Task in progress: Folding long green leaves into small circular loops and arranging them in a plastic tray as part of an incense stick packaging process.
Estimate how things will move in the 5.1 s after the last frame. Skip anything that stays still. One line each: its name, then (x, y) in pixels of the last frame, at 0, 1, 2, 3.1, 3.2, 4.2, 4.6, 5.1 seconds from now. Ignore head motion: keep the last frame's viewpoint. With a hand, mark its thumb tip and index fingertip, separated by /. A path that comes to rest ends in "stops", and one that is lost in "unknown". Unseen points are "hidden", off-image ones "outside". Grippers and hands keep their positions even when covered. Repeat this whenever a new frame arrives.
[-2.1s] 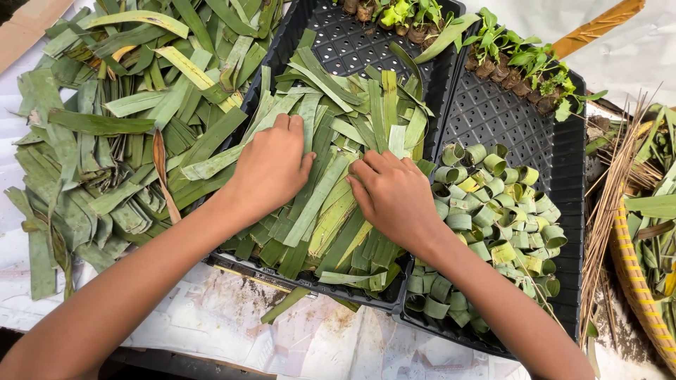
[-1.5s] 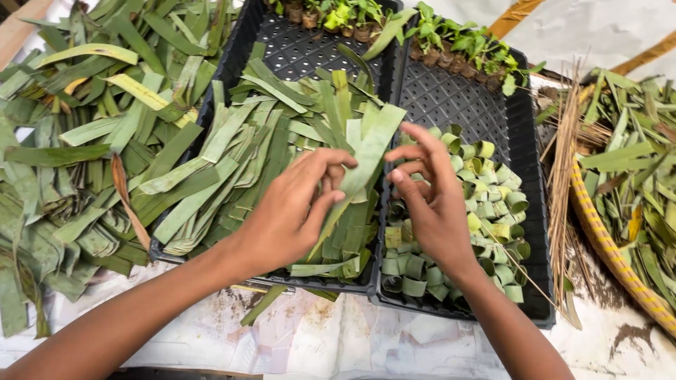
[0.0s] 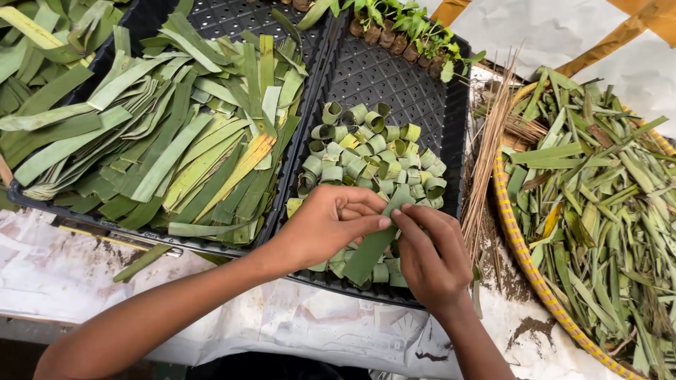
green leaf strip: (378, 237) (360, 199) (360, 180) (381, 186) (378, 187) (375, 154) stops
thin wooden stick: hidden hidden (431, 266) (436, 273) (437, 275) (445, 251) (448, 240) (446, 241)
left hand: (385, 224)/(391, 220) (356, 191)/(370, 173) (343, 177)/(357, 164) (365, 192)/(373, 185) (365, 192)/(368, 189) (366, 164)/(368, 162) stops
right hand: (409, 216)/(394, 214) (363, 201)/(361, 185) (354, 197)/(367, 189) (381, 189)/(379, 205) (398, 189)/(387, 201) (400, 196)/(392, 195) (377, 180)/(374, 177) (379, 177)/(374, 175)

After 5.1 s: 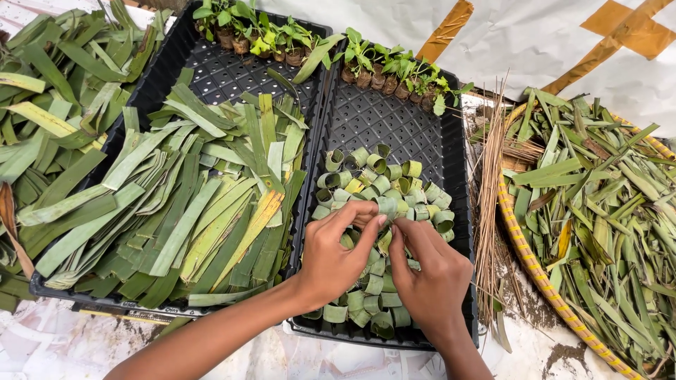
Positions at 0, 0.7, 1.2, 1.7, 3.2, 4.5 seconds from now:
right hand: (397, 232)/(391, 230) (390, 231)/(386, 235) (399, 227)/(395, 233) (398, 231)/(396, 236) (395, 227)/(397, 241) (410, 230)/(406, 227)

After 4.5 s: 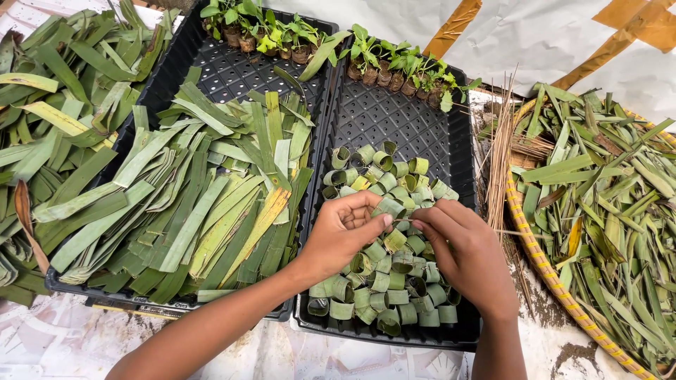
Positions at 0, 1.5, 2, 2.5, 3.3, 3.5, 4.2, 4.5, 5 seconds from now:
green leaf strip: (389, 209) (351, 223) hidden hidden hidden hidden hidden hidden hidden
dark green leaf strip: hidden hidden hidden hidden (188, 110) (186, 114) (237, 149) (260, 146) (266, 168)
left hand: (392, 218)/(394, 218) (337, 221)/(351, 217) (215, 225)/(222, 196) (195, 207)/(201, 188) (181, 201)/(180, 192) (188, 204)/(186, 195) (186, 201)/(184, 192) (199, 179)/(199, 153) (377, 229)/(385, 228)
right hand: (418, 225)/(414, 222) (360, 241)/(355, 210) (254, 209)/(244, 184) (253, 202)/(241, 188) (207, 150)/(212, 147) (203, 140)/(211, 129) (250, 119)/(252, 126) (279, 107)/(276, 109) (388, 217)/(385, 217)

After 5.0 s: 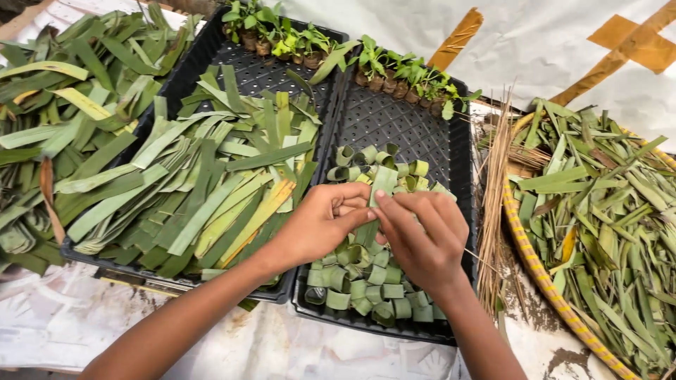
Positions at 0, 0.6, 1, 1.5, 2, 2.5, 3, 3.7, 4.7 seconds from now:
green leaf strip: (378, 198) (404, 198) (398, 193) (389, 191) (390, 194) (401, 195) (413, 201) (392, 187) (399, 197)
left hand: (370, 216)/(378, 214) (406, 208)/(408, 220) (394, 205)/(394, 215) (385, 188)/(395, 197) (385, 192)/(394, 191) (385, 195)/(395, 195) (402, 207)/(411, 198) (386, 194)/(387, 193) (386, 190)/(401, 191)
right hand: (380, 200)/(377, 198) (412, 216)/(410, 196) (406, 202)/(407, 182) (391, 210)/(392, 192) (386, 217)/(395, 196) (402, 202)/(405, 212) (412, 207)/(412, 216) (412, 214)/(395, 209) (408, 205)/(398, 217)

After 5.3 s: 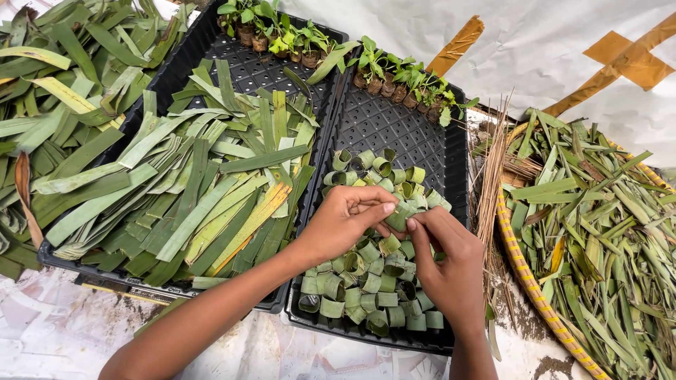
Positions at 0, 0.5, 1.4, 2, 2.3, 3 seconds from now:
green leaf strip: (400, 215) (403, 207) (384, 184) (387, 208) (385, 212) hidden
thin wooden stick: (412, 220) (409, 222) (405, 205) hidden hidden hidden
left hand: (397, 209)/(404, 215) (398, 217)/(402, 220) (382, 194)/(386, 198) (383, 227)/(387, 219) (378, 216)/(386, 201) (366, 219)/(375, 187)
right hand: (412, 223)/(407, 236) (406, 226)/(402, 240) (413, 213)/(415, 230) (398, 234)/(392, 211) (399, 225)/(394, 226) (384, 238)/(384, 226)

